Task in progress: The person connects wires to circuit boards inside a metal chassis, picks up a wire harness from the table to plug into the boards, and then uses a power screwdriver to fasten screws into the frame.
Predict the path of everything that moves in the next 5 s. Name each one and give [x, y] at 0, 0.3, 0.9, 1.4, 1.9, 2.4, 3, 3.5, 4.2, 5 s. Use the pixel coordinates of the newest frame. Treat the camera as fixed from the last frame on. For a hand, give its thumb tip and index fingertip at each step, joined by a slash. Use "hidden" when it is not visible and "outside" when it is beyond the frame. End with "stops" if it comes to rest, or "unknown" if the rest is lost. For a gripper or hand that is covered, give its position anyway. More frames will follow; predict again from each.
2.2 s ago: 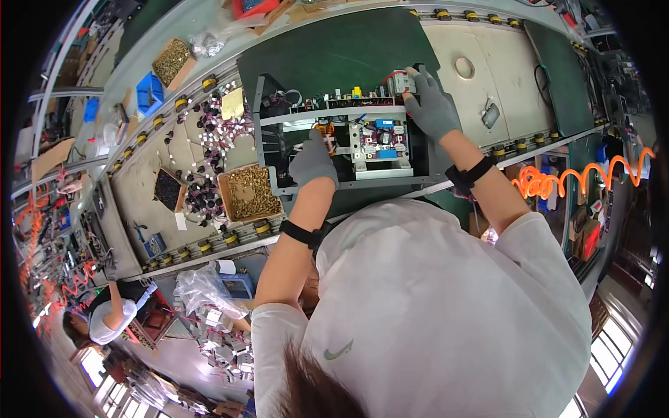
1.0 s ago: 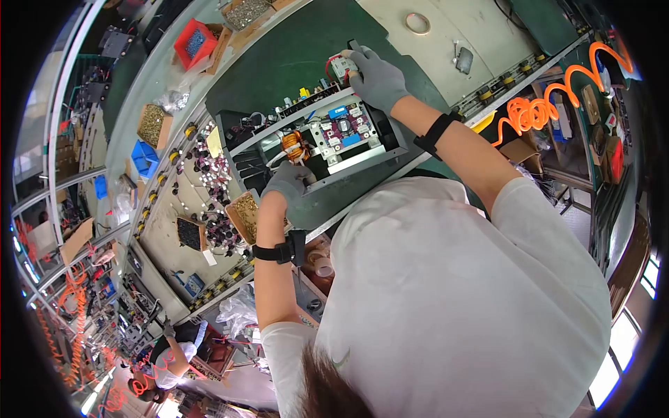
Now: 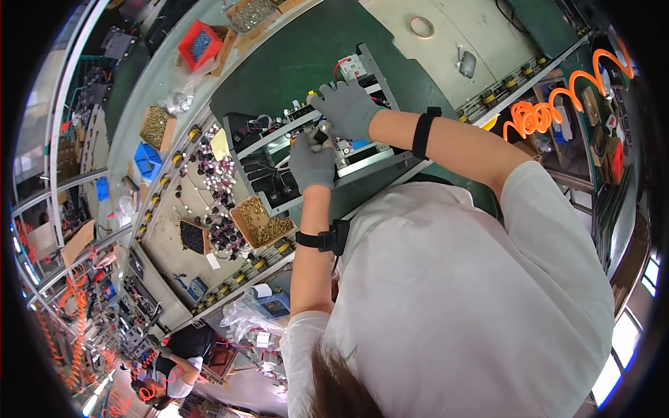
gray metal chassis with circuit boards: [316, 131] [317, 132] [319, 130] [317, 132] [318, 138] [353, 108] [364, 100] stops
green work pallet: [308, 91] [308, 91] [308, 91] [308, 91] [308, 102] [340, 89] [346, 84] [350, 80] stops
red pneumatic screwdriver: hidden hidden hidden hidden hidden hidden hidden hidden [478, 149] [522, 94]
white-sleeved transformer wires: [285, 161] [285, 162] [286, 161] [286, 160] [289, 157] [348, 120] stops
left hand: [328, 144]/[311, 135] [322, 138]/[311, 130] [316, 131]/[307, 130] [324, 131]/[304, 130] [320, 141]/[307, 135] [278, 205]/[275, 202] [298, 195]/[295, 190] [282, 198]/[281, 192] [326, 149]/[329, 136] [396, 145]/[403, 144]
right hand: [335, 126]/[318, 101] [330, 122]/[320, 101] [345, 118]/[318, 97] [342, 122]/[319, 97] [343, 119]/[320, 94] [381, 87]/[353, 65] [393, 81]/[370, 55] [471, 174]/[475, 165] [471, 155]/[477, 146] [531, 76]/[525, 63]

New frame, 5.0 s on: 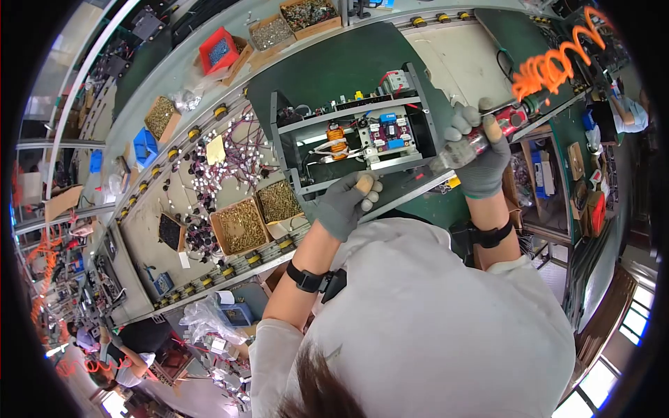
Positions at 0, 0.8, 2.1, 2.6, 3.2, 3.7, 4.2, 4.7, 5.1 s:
red pneumatic screwdriver: [483, 136] [447, 134] [472, 129] [458, 114] [416, 94] [399, 96] [388, 93] [382, 90] [435, 128]
small brass screw: [376, 178] [371, 180] [387, 162] hidden hidden hidden hidden hidden hidden
white-sleeved transformer wires: [332, 148] [332, 148] [353, 150] hidden hidden hidden hidden hidden [335, 146]
left hand: [366, 174]/[375, 175] [358, 173]/[368, 177] [341, 141]/[340, 134] [349, 137]/[349, 131] [355, 134]/[352, 128] [356, 133]/[354, 128] [356, 130]/[354, 130] [350, 137]/[347, 130] [242, 195]/[241, 191]
right hand: [494, 120]/[489, 108] [447, 126]/[441, 114] [468, 115]/[460, 103] [446, 100]/[443, 91] [392, 85]/[399, 77] [372, 95]/[377, 86] [358, 101]/[364, 93] [355, 98]/[359, 84] [434, 120]/[422, 104]

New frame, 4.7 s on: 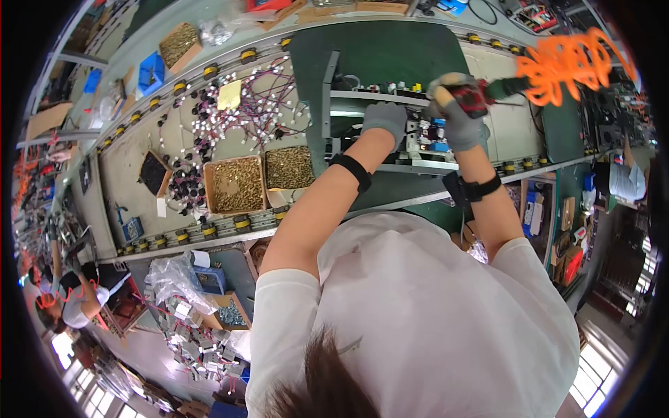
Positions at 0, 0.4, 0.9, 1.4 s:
red pneumatic screwdriver: [468, 99] [513, 158] [508, 184] [496, 190]
left hand: [396, 126]/[394, 118] [259, 152]/[257, 147] [252, 193]/[245, 187] [225, 188]/[227, 187]
right hand: [439, 94]/[447, 83] [516, 151]/[509, 132] [512, 175]/[506, 158] [500, 179]/[496, 163]

